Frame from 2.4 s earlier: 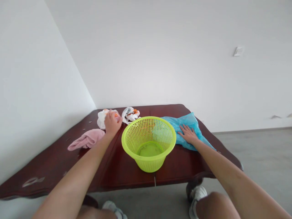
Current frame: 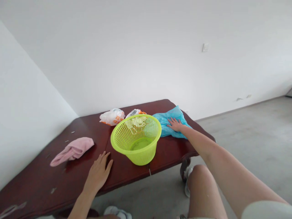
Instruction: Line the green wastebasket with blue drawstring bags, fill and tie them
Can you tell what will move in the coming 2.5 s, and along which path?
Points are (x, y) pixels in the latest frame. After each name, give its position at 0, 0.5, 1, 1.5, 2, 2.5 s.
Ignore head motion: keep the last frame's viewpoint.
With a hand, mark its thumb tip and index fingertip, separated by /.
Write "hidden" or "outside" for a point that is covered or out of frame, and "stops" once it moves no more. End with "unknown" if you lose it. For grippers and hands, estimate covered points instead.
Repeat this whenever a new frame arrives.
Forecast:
blue drawstring trash bag: (172, 123) (172, 123) (173, 121) (175, 119) (176, 123) (176, 128)
right hand: (167, 124)/(168, 119) (171, 125)/(171, 126) unknown

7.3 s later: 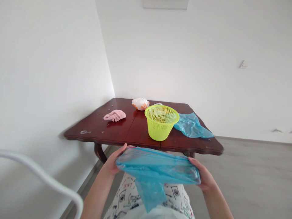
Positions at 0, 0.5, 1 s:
blue drawstring trash bag: (156, 170) (154, 159) (173, 82)
left hand: (129, 145)/(133, 149) (128, 140)/(130, 139) (140, 53)/(143, 63)
right hand: (187, 157)/(182, 160) (187, 144)/(184, 148) (234, 59)/(222, 84)

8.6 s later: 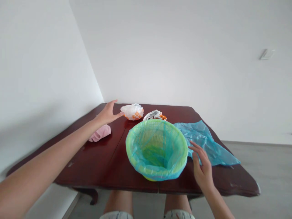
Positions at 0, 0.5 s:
left hand: (125, 112)/(118, 99) (138, 115)/(133, 107)
right hand: (192, 153)/(187, 148) (184, 164)/(181, 160)

